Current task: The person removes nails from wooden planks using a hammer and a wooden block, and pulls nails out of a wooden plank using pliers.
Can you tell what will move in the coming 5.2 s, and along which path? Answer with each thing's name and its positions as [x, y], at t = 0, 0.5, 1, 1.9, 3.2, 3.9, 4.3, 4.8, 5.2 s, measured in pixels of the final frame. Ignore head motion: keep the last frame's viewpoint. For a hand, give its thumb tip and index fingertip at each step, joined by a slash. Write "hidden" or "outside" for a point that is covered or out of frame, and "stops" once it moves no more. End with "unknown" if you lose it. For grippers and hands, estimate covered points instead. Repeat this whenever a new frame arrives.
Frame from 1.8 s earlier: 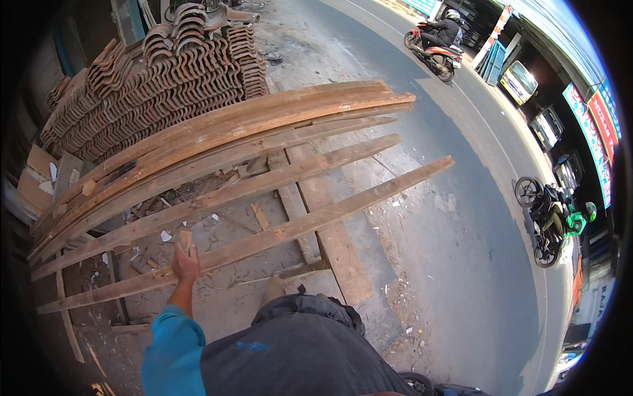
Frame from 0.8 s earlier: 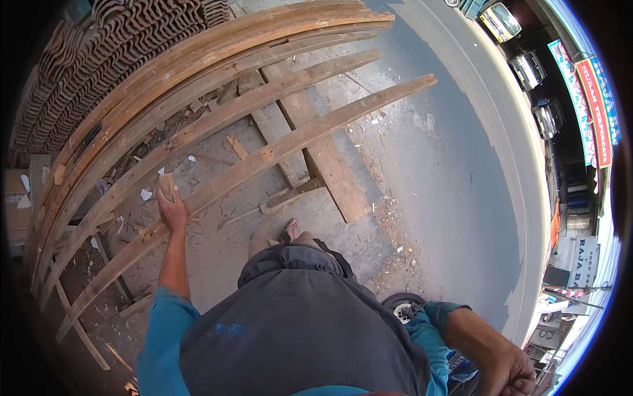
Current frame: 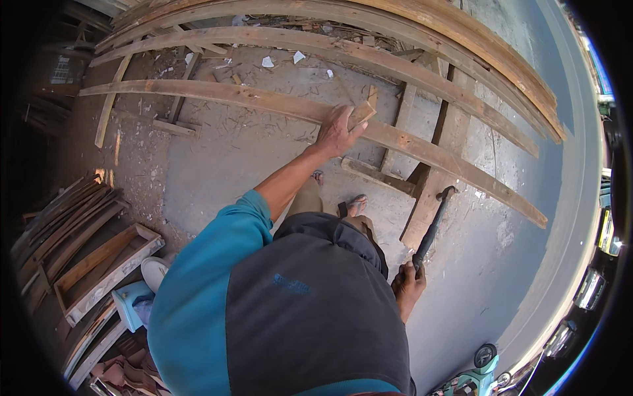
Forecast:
claw hammer with black handle: [429, 234] [450, 205] [383, 120] [212, 61] [208, 76] [266, 93] [287, 63] [294, 70] [271, 59]
small wooden block: [360, 115] [272, 129] [250, 124] [271, 115] [272, 113] [273, 110] [253, 115] [269, 62] [271, 89]
left hand: [364, 125]/[353, 107] [281, 138]/[266, 132] [255, 131]/[245, 122] [278, 119]/[265, 108] [279, 112]/[266, 111] [282, 111]/[265, 106] [266, 112]/[260, 119] [276, 67]/[272, 74] [277, 92]/[263, 97]
right hand: [410, 261]/[412, 260] [456, 233]/[462, 216] [429, 88]/[415, 88] [178, 40]/[200, 39] [168, 64]/[183, 61] [299, 64]/[311, 78] [329, 10]/[334, 37] [325, 17]/[331, 44] [289, 25]/[300, 41]

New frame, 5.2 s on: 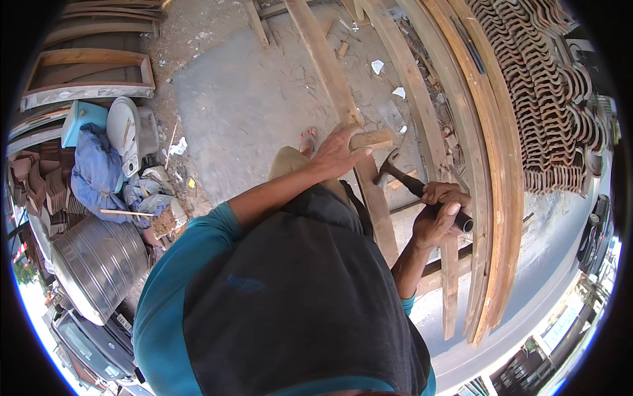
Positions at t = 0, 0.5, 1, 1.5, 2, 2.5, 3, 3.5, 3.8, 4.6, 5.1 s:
claw hammer with black handle: [415, 186] [397, 127] [403, 155] [404, 122] [369, 72] [388, 87] [360, 72] [365, 73] [360, 75] [331, 17] [334, 24]
small wooden block: [371, 140] [309, 104] [316, 59] [328, 68] [319, 65] [352, 139] [354, 141] [353, 145] [356, 145] [337, 143] [334, 149]
left hand: [373, 153]/[358, 131] [314, 111]/[304, 107] [316, 63]/[308, 66] [332, 74]/[323, 65] [323, 72]/[312, 69] [348, 151]/[345, 132] [360, 151]/[352, 134] [358, 151]/[352, 134] [359, 154]/[354, 136] [344, 147]/[342, 127] [346, 153]/[343, 131]
right hand: [457, 206]/[443, 203] [448, 80]/[435, 104] [480, 164]/[465, 167] [484, 100]/[469, 112] [382, 22]/[385, 49] [398, 18]/[404, 47] outside/[352, 21] [346, 3]/[356, 21] [339, 8]/[352, 25] [313, 7]/[322, 26] [321, 19]/[332, 30]

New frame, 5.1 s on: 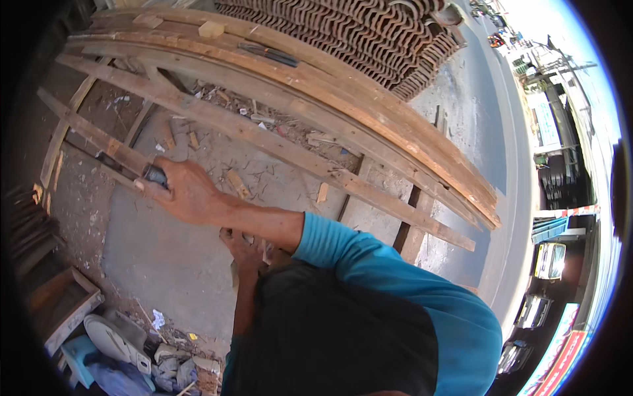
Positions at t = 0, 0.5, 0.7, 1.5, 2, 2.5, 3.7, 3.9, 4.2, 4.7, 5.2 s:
claw hammer with black handle: [155, 176] [209, 204] [206, 204] [286, 253] [312, 239] [284, 239] [180, 225] [189, 220] [231, 253] [257, 244] [274, 266]
small wooden block: [248, 238] [258, 224] [258, 220] [258, 220] [258, 220] [260, 214] [238, 231] [238, 231] [238, 231] [243, 220] [246, 223]
left hand: [259, 232]/[241, 220] [268, 230]/[248, 220] [217, 213]/[193, 219] [208, 186]/[182, 197] [246, 210]/[250, 197] [270, 232]/[250, 222] [222, 203]/[207, 204] [205, 174]/[189, 193] [204, 174]/[184, 194] [256, 237]/[235, 210] [257, 234]/[241, 208]
right hand: [144, 186]/[158, 179] [163, 154]/[181, 170] [148, 148]/[164, 163] [329, 279]/[332, 270] [370, 250]/[358, 245] [338, 227]/[332, 230] [124, 197]/[148, 191] [136, 178]/[164, 177] [254, 245]/[272, 244] [290, 231]/[300, 232] [324, 283]/[326, 276]

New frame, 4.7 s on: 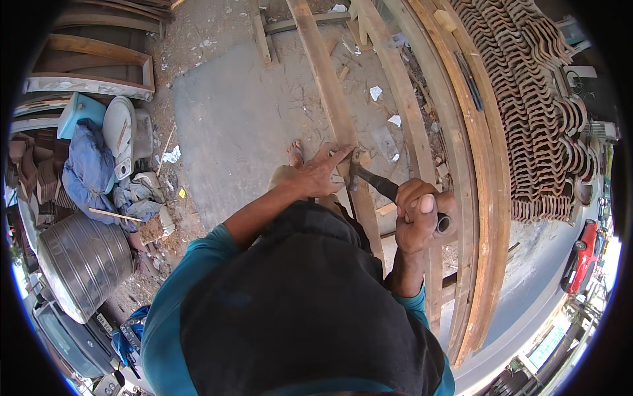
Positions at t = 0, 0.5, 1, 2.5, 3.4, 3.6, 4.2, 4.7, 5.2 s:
claw hammer with black handle: [386, 187] [370, 215] [389, 222] [362, 100] outside outside outside outside outside
small wooden block: [354, 161] [350, 166] [353, 174] [262, 45] outside outside outside outside outside
left hand: [338, 183]/[346, 149] [339, 182]/[349, 152] [344, 176]/[360, 151] [265, 64]/[270, 69] outside outside outside outside outside
right hand: [427, 203]/[421, 212] [394, 265]/[392, 263] [432, 271]/[420, 271] [368, 72]/[368, 93] outside outside outside outside outside

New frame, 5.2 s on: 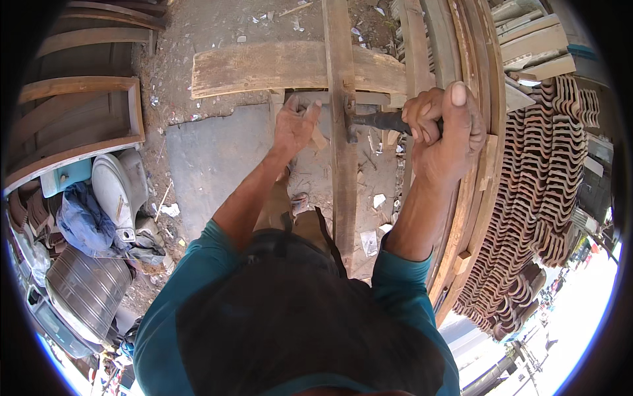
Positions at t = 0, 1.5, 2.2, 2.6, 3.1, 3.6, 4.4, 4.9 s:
claw hammer with black handle: [391, 121] [373, 126] [377, 107] [374, 62] [368, 67] [371, 127] [375, 178] [400, 193]
small wooden block: [315, 136] hidden hidden hidden [323, 99] [301, 142] [320, 133] [332, 128]
left hand: [321, 105]/[311, 108] [359, 60]/[324, 32] [357, 60]/[320, 33] [360, 61]/[321, 33] [331, 64]/[316, 67] [295, 129]/[297, 133] [316, 133]/[312, 121] [331, 140]/[326, 120]
right hand: [461, 82]/[433, 112] [416, 123]/[417, 127] [365, 134]/[371, 139] [377, 0]/[382, 22] [372, 8]/[380, 26] [401, 90]/[400, 109] [356, 167]/[374, 161] [390, 175]/[394, 182]

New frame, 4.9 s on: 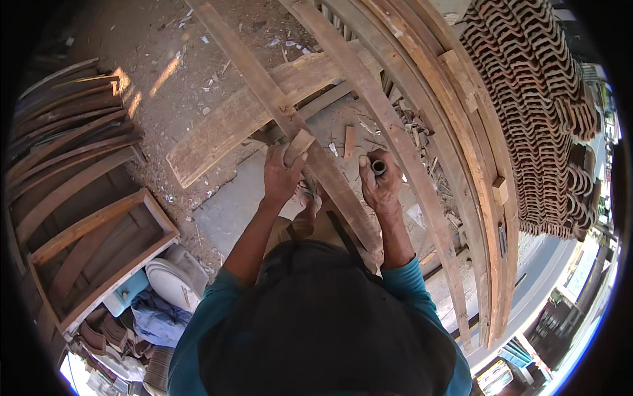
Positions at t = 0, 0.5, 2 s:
claw hammer with black handle: [378, 168] [325, 137] [274, 94]
small wooden block: [298, 148] [300, 132] [298, 132]
left hand: [303, 158]/[289, 144] [304, 142]/[290, 128] [309, 139]/[292, 126]
right hand: [358, 159]/[367, 162] [375, 92]/[364, 91] outside/[235, 13]

